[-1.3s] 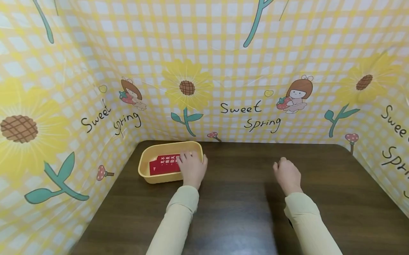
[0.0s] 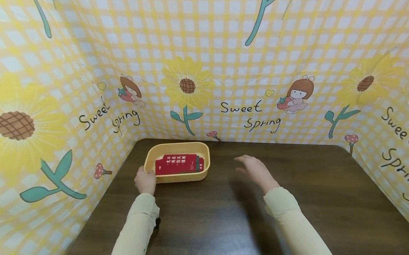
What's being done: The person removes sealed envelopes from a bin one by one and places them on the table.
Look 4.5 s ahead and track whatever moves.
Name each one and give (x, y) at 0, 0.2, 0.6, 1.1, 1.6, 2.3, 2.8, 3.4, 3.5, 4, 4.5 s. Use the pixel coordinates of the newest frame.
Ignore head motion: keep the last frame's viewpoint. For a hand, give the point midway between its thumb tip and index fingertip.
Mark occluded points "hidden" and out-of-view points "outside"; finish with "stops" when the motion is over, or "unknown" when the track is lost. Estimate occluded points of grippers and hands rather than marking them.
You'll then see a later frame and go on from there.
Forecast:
yellow plastic bin: (177, 162) (190, 165) (212, 173) (229, 182) (240, 187) stops
red card with two columns of large text: (180, 164) (191, 166) (213, 173) (226, 182) (233, 186) (234, 188) (235, 187) (239, 184) (240, 184) (249, 171) (288, 153)
left hand: (142, 168) (154, 167) (175, 169) (190, 180) (201, 190) (202, 181) stops
right hand: (229, 164) (225, 160) (220, 166) (227, 183) (237, 187) (239, 188) (240, 186) (247, 177) (248, 176) (256, 170) (288, 164)

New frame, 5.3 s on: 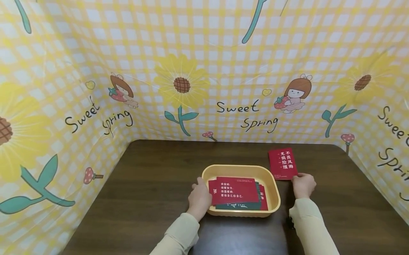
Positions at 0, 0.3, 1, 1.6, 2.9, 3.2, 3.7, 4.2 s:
red card with four lines of small text: (237, 191) (237, 191) (237, 191) (237, 191) (240, 185) (243, 184) (258, 151) (304, 158)
right hand: (288, 175) (287, 175) (270, 158) (241, 185) (245, 179) (248, 173) (270, 157) (308, 170)

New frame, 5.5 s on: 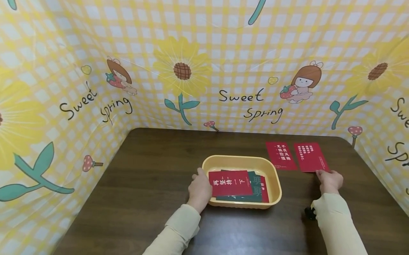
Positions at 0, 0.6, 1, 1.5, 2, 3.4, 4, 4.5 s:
red card with one column of large text: (230, 183) (230, 183) (230, 183) (233, 183) (234, 181) (243, 171) (290, 157) (298, 182)
right hand: (316, 168) (285, 149) (243, 163) (238, 177) (240, 178) (252, 168) (297, 169) (303, 193)

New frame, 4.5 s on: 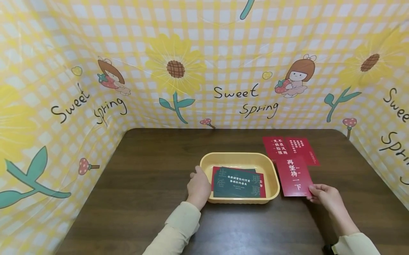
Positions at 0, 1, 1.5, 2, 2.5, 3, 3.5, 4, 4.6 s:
red card with one column of large text: (295, 176) hidden hidden (292, 184) stops

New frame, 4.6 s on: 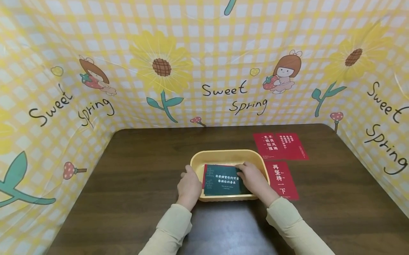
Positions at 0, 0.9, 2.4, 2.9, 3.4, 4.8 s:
green card with two lines of small text: (228, 180) (236, 164) (309, 180) stops
right hand: (228, 170) (242, 162) (313, 183) (300, 166) unknown

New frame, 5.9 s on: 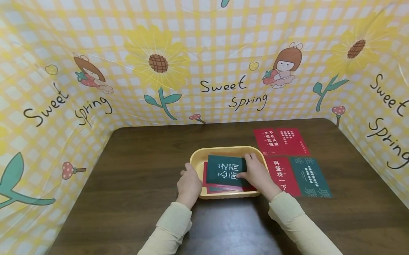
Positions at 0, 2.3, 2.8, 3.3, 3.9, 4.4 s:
green card with four large characters: (229, 171) (347, 177) (342, 177) (338, 177) stops
right hand: (232, 166) (354, 187) (353, 190) (329, 170) (242, 168) (235, 179)

